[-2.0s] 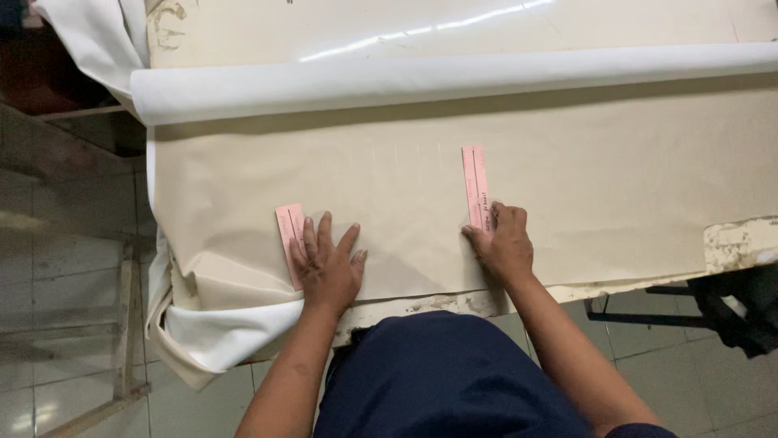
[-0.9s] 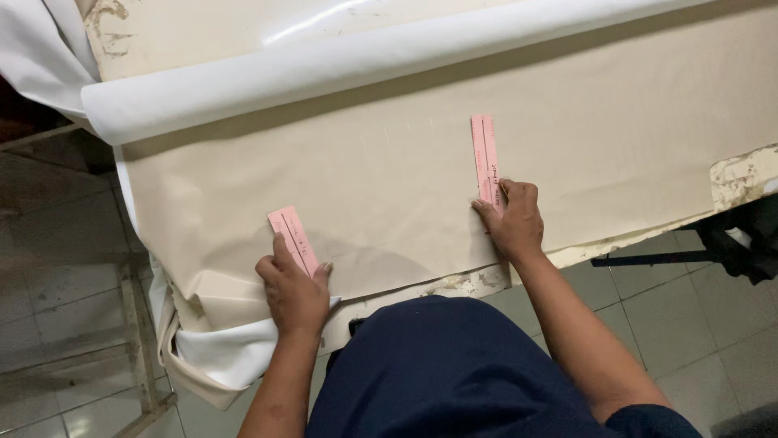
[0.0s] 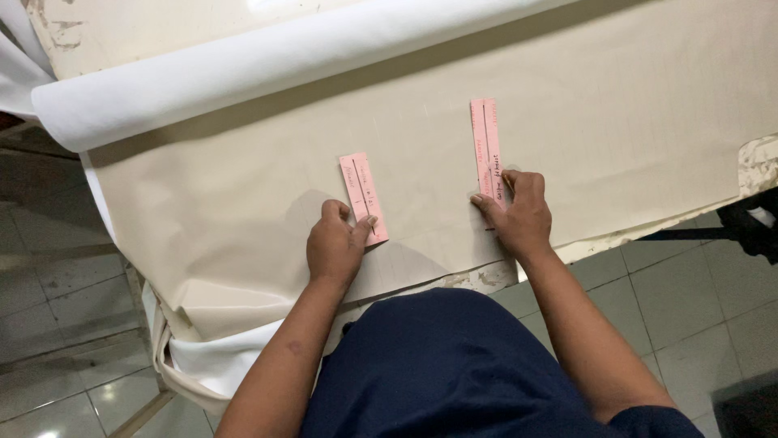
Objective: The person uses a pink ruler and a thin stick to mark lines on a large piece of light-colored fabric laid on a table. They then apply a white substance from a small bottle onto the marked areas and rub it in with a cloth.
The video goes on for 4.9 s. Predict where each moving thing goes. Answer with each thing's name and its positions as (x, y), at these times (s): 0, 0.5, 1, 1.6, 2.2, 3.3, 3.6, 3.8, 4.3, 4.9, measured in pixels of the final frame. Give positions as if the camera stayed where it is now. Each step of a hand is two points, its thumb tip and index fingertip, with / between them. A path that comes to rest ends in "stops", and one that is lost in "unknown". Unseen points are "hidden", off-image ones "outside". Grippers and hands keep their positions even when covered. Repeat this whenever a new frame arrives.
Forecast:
thin yellowish marking stick: (508, 184) (404, 223) (404, 228) (404, 226) (406, 226) (406, 229) (407, 230) (407, 229) (410, 201) (383, 148)
left hand: (371, 219)/(346, 216) (369, 245)/(354, 206) (369, 246)/(356, 206) (371, 244)/(358, 206) (372, 244)/(361, 210) (377, 250)/(365, 215) (372, 246)/(365, 217) (373, 245)/(364, 218) (375, 247)/(366, 223) (378, 246)/(380, 201)
right hand: (475, 198)/(507, 174) (398, 235)/(393, 217) (395, 239)/(390, 216) (396, 240)/(391, 216) (397, 239)/(392, 216) (398, 240)/(393, 216) (399, 240)/(394, 216) (399, 239)/(394, 216) (402, 201)/(403, 204) (377, 151)/(372, 149)

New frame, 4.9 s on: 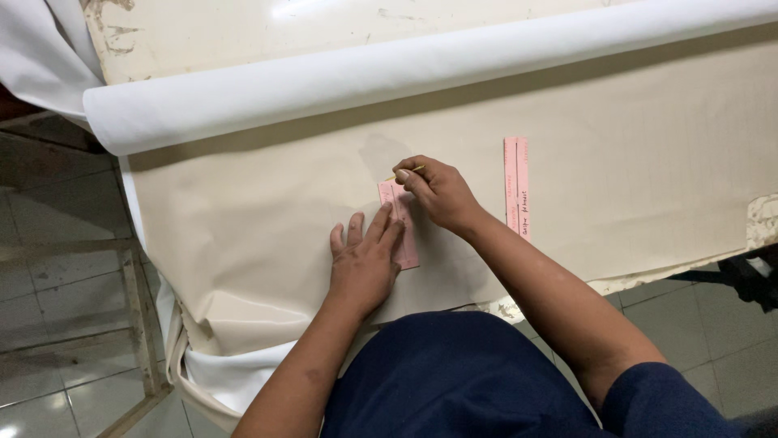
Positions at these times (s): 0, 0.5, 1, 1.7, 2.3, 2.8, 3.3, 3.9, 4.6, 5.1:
short pink ruler strip: (400, 223) (400, 223) (399, 222) (384, 193) (384, 181) (384, 182) (384, 181) (385, 181) (390, 196) (375, 197)
thin yellowish marking stick: (410, 172) (411, 173) (435, 174) (415, 219) (417, 223) (419, 225) (420, 227) (421, 222) (436, 223) (407, 226)
left hand: (396, 267)/(400, 223) (397, 269)/(401, 223) (406, 280)/(397, 228) (389, 246)/(373, 200) (387, 236)/(373, 194) (378, 234)/(365, 199) (381, 236)/(374, 201) (382, 235)/(376, 202) (392, 256)/(380, 230) (383, 251)/(373, 222)
right hand: (404, 175)/(398, 171) (401, 178)/(403, 174) (434, 182)/(430, 190) (408, 234)/(401, 213) (406, 234)/(400, 207) (406, 234)/(400, 207) (406, 234)/(401, 209) (409, 233)/(406, 213) (424, 234)/(420, 213) (401, 239)/(393, 215)

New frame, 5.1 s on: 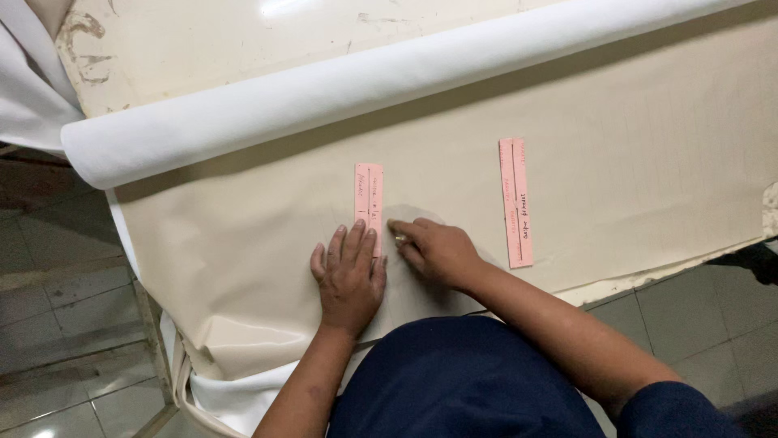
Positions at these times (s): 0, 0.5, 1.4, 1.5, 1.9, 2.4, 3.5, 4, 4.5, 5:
short pink ruler strip: (368, 209) (346, 201) stops
thin yellowish marking stick: (402, 238) (393, 223) (402, 238) (410, 230) hidden hidden (422, 238) stops
small bottle with white cap: hidden hidden hidden hidden hidden outside outside outside (109, 392) (332, 408)
small white-gray cloth wad: hidden hidden hidden hidden hidden hidden hidden hidden (128, 346) (359, 353)
left hand: (382, 259)/(371, 230) (368, 247)/(347, 222) (371, 243)/(351, 217) (371, 241)/(351, 215) (363, 273)/(333, 248) (323, 354)/(292, 351) outside outside (137, 379)/(126, 362) (350, 397)/(347, 367)
right hand: (400, 246)/(390, 222) (391, 226)/(390, 201) (407, 239)/(404, 232) (414, 228)/(412, 220) (409, 204)/(409, 165) (407, 179)/(410, 138) unknown

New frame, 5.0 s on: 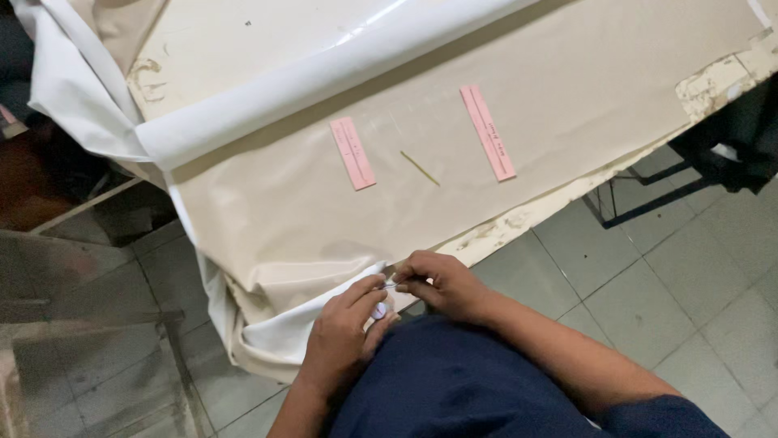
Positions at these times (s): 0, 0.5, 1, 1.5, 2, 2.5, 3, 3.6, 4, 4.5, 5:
small bottle with white cap: (378, 311) (403, 237) (406, 218) (396, 204) (390, 201) (369, 216) stops
small white-gray cloth wad: (391, 285) (507, 223) (440, 204) (423, 209) (412, 201) (383, 153) (386, 157) (399, 131) (382, 143) (379, 167) (375, 148)
left hand: (392, 317)/(384, 288) (407, 242)/(394, 228) (410, 241)/(398, 212) (391, 230)/(396, 201) (386, 229)/(382, 204) (384, 234)/(365, 215) stops
right hand: (400, 287)/(402, 280) (491, 215)/(496, 220) (436, 213)/(425, 209) (419, 217)/(412, 216) (413, 206)/(407, 207) (389, 164)/(390, 164) (391, 166)/(392, 165) (403, 140)/(404, 141) (388, 160)/(390, 158) (383, 174)/(386, 173) (383, 161)/(385, 161)

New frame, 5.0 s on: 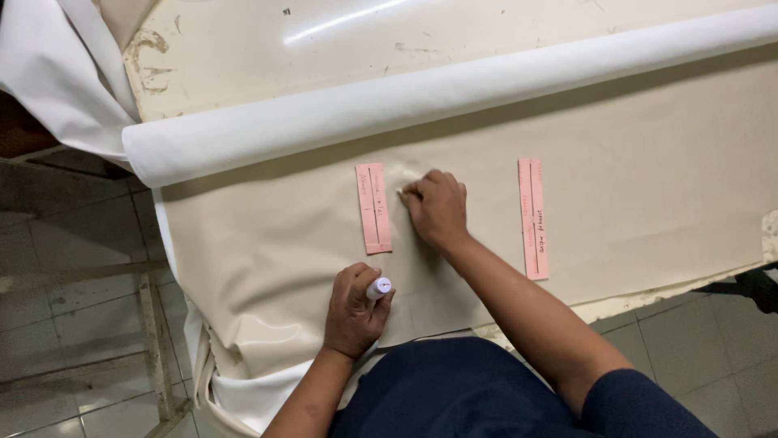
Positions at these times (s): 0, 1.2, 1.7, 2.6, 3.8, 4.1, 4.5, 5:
short pink ruler strip: (374, 208) (374, 208) (364, 207) (418, 238) (426, 242) stops
thin yellowish marking stick: hidden (435, 258) (455, 258) (496, 268) (478, 309) (480, 308) (502, 271) (486, 255)
small bottle with white cap: (379, 288) (316, 271) stops
small white-gray cloth wad: (401, 192) (464, 217) stops
left hand: (391, 290)/(376, 269) (387, 264)/(369, 240) (376, 234)/(368, 235) (407, 272)/(401, 234) (416, 282)/(414, 258) stops
right hand: (407, 196)/(409, 195) (438, 256)/(433, 236) (446, 251)/(441, 226) (467, 263)/(462, 255) (442, 282)/(438, 267) (445, 286)/(440, 269) (470, 245)/(454, 257) (448, 245)/(441, 237)

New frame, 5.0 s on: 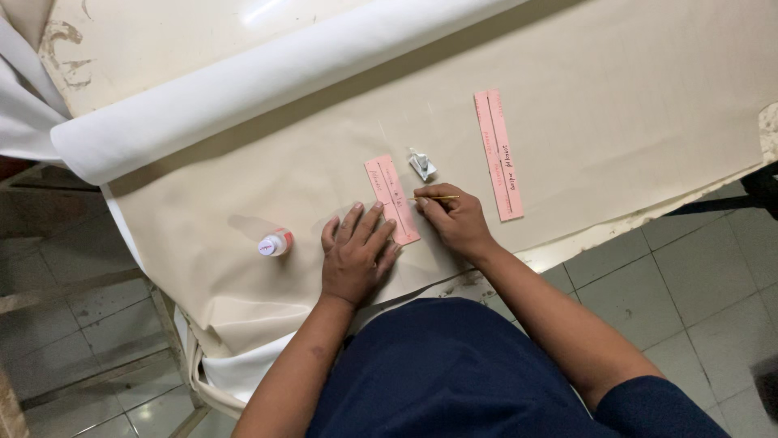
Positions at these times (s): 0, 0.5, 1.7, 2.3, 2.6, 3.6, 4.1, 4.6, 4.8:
short pink ruler strip: (393, 200) (392, 200) (383, 188) (375, 163) (375, 162) (378, 163) (373, 160) (360, 126) (360, 125)
thin yellowish marking stick: (434, 198) (433, 199) (433, 201) (432, 201) (432, 202) (418, 162) stops
left hand: (396, 247)/(391, 224) (396, 248)/(391, 225) (394, 234)/(383, 210) (386, 212)/(374, 187) (386, 211)/(375, 186) (388, 212)/(378, 189) (383, 206)/(372, 183) (372, 177)/(360, 150) (372, 175)/(360, 149)
right hand: (424, 200)/(417, 194) (423, 202)/(417, 195) (422, 201)/(417, 195) (421, 203)/(417, 197) (421, 203)/(416, 197) (408, 164)/(402, 158) stops

